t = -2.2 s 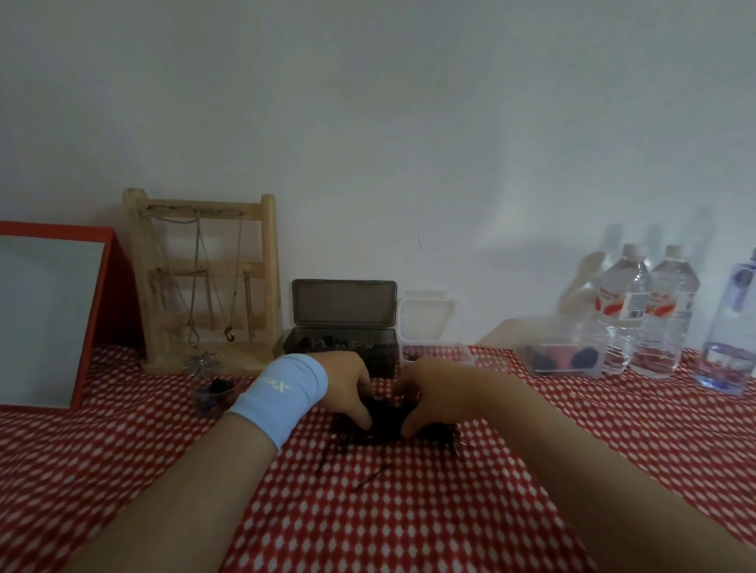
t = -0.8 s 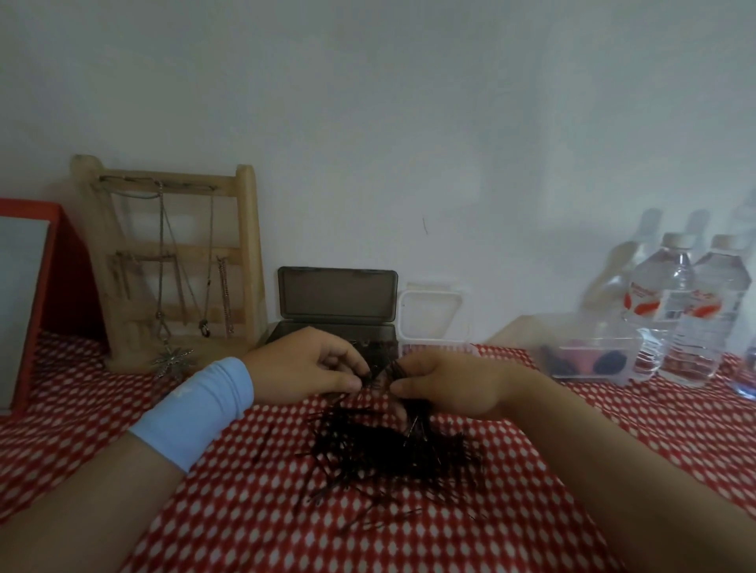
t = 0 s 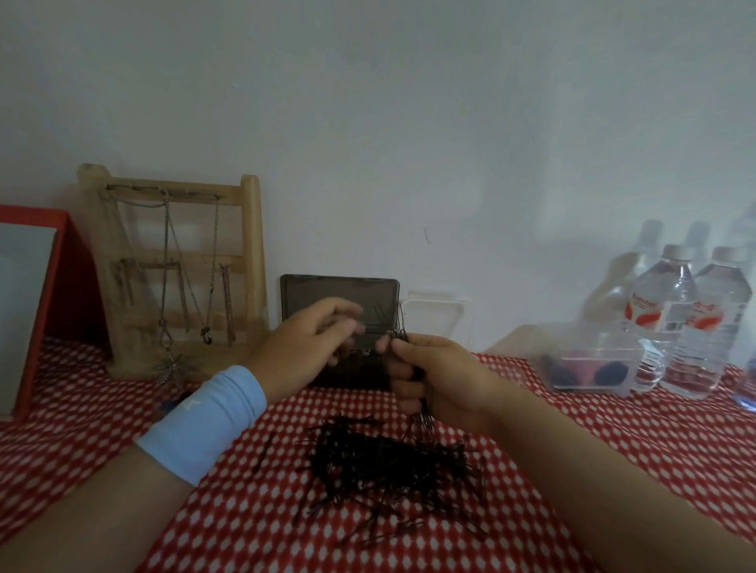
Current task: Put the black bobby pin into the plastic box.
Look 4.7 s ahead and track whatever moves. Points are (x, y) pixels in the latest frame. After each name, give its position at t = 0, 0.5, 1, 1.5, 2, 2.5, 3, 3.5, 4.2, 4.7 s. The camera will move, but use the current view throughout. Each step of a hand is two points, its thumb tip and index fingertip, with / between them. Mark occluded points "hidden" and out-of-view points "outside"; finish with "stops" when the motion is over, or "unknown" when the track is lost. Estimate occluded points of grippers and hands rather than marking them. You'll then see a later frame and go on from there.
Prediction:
small round clear tub of hair clips: (175, 405) (175, 405) (175, 405) (175, 405) (175, 405) (187, 416) (239, 399) (236, 400) stops
bunch of black bobby pins: (412, 376) (396, 373) (384, 379) (400, 387) (387, 381) (299, 385) (352, 370) (402, 357) (448, 305) (442, 305)
left hand: (349, 316)/(367, 312) (376, 336)/(402, 319) (383, 341)/(399, 331) (385, 371)/(406, 365) (384, 364)/(383, 358) (198, 390)/(209, 381) (263, 420)/(253, 360) (395, 307)/(414, 297) (429, 365)/(438, 366) (425, 362)/(434, 375)
right hand: (389, 343)/(373, 352) (393, 397)/(367, 370) (387, 404)/(369, 378) (376, 384)/(376, 386) (391, 402)/(368, 384) (288, 391)/(283, 389) (341, 364)/(325, 357) (394, 348)/(394, 342) (445, 290)/(455, 278) (431, 290)/(434, 275)

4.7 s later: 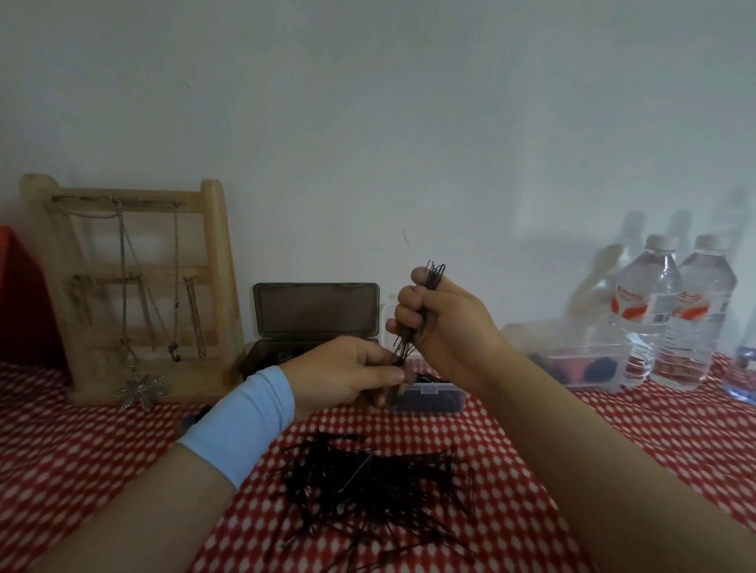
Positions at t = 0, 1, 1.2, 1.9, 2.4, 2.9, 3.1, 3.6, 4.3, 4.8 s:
bunch of black bobby pins: (421, 310) (399, 327) (398, 323) (396, 344) (420, 319) (424, 309) (408, 338) (423, 376) hidden hidden
pile of loose black bobby pins: (372, 487) (372, 487) (372, 487) (372, 487) (372, 487) (372, 487) (372, 487) (372, 487) (383, 482) (389, 477)
left hand: (405, 371)/(415, 385) (384, 327)/(388, 343) (384, 342)/(389, 345) (380, 309)/(403, 295) (377, 314)/(406, 340) (368, 319)/(383, 331) (350, 315)/(371, 318) (409, 385)/(418, 364) (400, 509)/(400, 416) (396, 485)/(394, 414)
right hand: (410, 294)/(412, 278) (376, 323)/(360, 322) (378, 312)/(368, 322) (376, 327)/(368, 341) (417, 312)/(412, 302) (414, 311)/(402, 304) (416, 343)/(397, 344) (441, 363)/(416, 370) (432, 473)/(406, 431) (419, 466)/(412, 446)

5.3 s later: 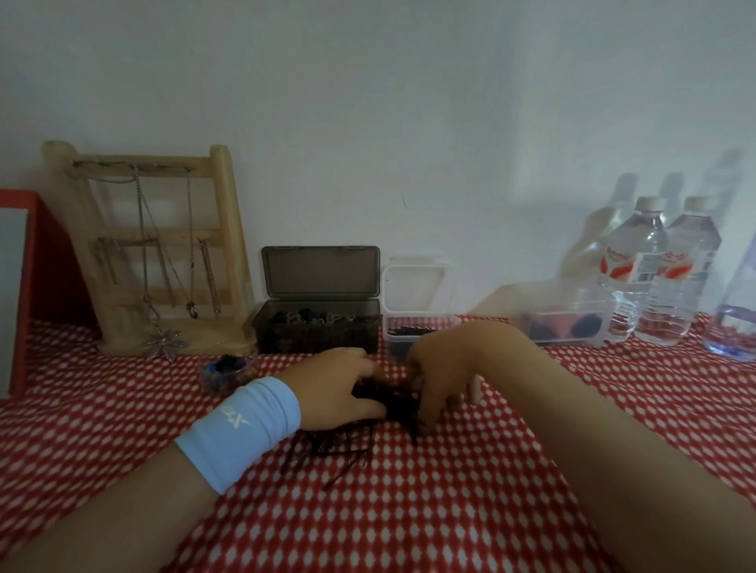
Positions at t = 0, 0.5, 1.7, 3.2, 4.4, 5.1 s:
bunch of black bobby pins: hidden hidden (370, 374) (358, 357) (361, 324) (378, 312)
pile of loose black bobby pins: (387, 409) (377, 403) (327, 408) (327, 416) stops
left hand: (393, 408)/(395, 381) (384, 419)/(391, 381) (330, 399)/(332, 374) (372, 335)/(382, 322) (329, 298)/(336, 288) (349, 321)/(348, 334)
right hand: (423, 429)/(422, 399) (410, 425)/(371, 375) (367, 380)/(363, 381) (344, 363)/(346, 382) (348, 323)/(348, 341) (363, 306)/(339, 309)

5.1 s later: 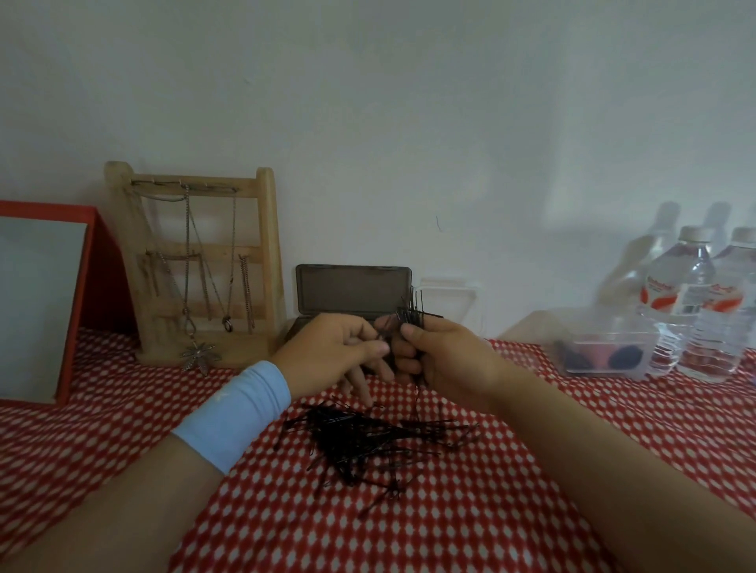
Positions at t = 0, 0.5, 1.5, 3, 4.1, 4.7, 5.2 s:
bunch of black bobby pins: (413, 336) (397, 373) (406, 340) (416, 357) (464, 296) (442, 349) (457, 353)
left hand: (386, 344)/(383, 356) (370, 301)/(384, 307) (384, 316)/(385, 313) (413, 326)/(425, 284) (414, 298)/(420, 315) (432, 330)/(430, 313) (450, 358)/(462, 324)
right hand: (399, 328)/(375, 331) (377, 362)/(377, 385) (393, 336)/(374, 345) (387, 354)/(391, 361) (452, 289)/(443, 291) (445, 348)/(436, 321) (470, 342)/(455, 342)

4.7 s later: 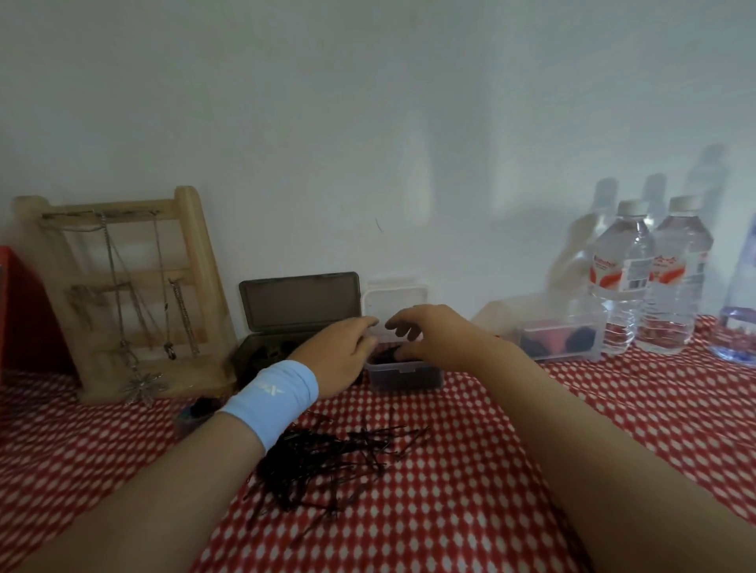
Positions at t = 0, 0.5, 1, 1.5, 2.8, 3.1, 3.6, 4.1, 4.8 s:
bunch of black bobby pins: hidden hidden hidden hidden hidden hidden (351, 430) (350, 397) (358, 359)
pile of loose black bobby pins: (317, 463) (317, 463) (329, 457) (340, 447) (303, 443) (301, 442) (299, 439) (300, 448) (300, 448)
left hand: (377, 335)/(378, 317) (398, 361)/(410, 325) (341, 422)/(336, 389) (339, 500)/(353, 418) (300, 468)/(306, 426) (294, 458)/(297, 431) (296, 447)/(305, 410) (287, 389)/(301, 392) (275, 371)/(278, 386)
right hand: (395, 352)/(387, 324) (420, 342)/(406, 343) (389, 423)/(354, 414) (368, 442)/(360, 425) (316, 458)/(292, 429) (327, 443)/(308, 416) (363, 425)/(342, 416) (357, 405)/(344, 418) (329, 352)/(332, 375)

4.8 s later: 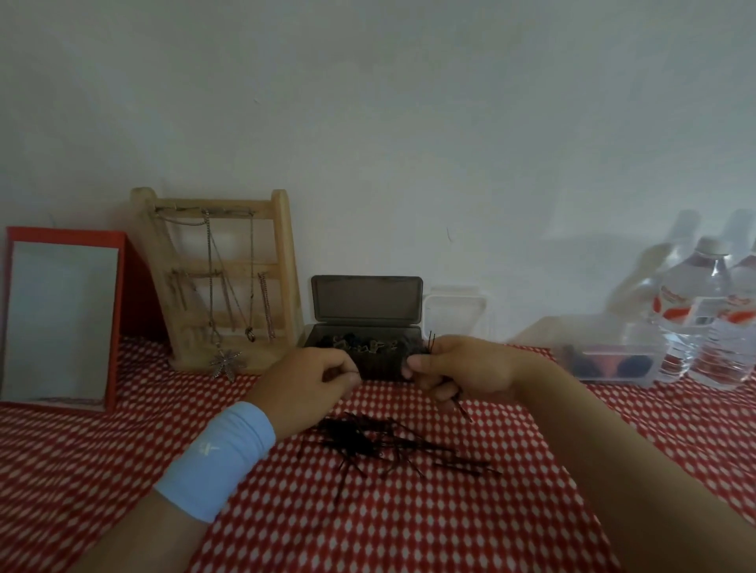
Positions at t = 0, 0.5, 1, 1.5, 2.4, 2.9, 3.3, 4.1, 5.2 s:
bunch of black bobby pins: (432, 370) (425, 338) (426, 325) (422, 346) (477, 302) (474, 294) (467, 301) (456, 357) (462, 359)
left hand: (359, 373)/(362, 387) (372, 309)/(383, 305) (409, 285)/(425, 286) (439, 318)/(441, 307) (422, 288)/(440, 300) (422, 289)/(454, 324) (429, 294)/(459, 328) (438, 334)/(446, 316) (467, 366)/(465, 335)
right hand: (406, 360)/(408, 382) (401, 327)/(399, 350) (411, 328)/(403, 341) (405, 337)/(405, 353) (464, 279)/(460, 286) (465, 283)/(452, 275) (453, 292)/(441, 299) (452, 349)/(445, 305) (467, 349)/(455, 351)

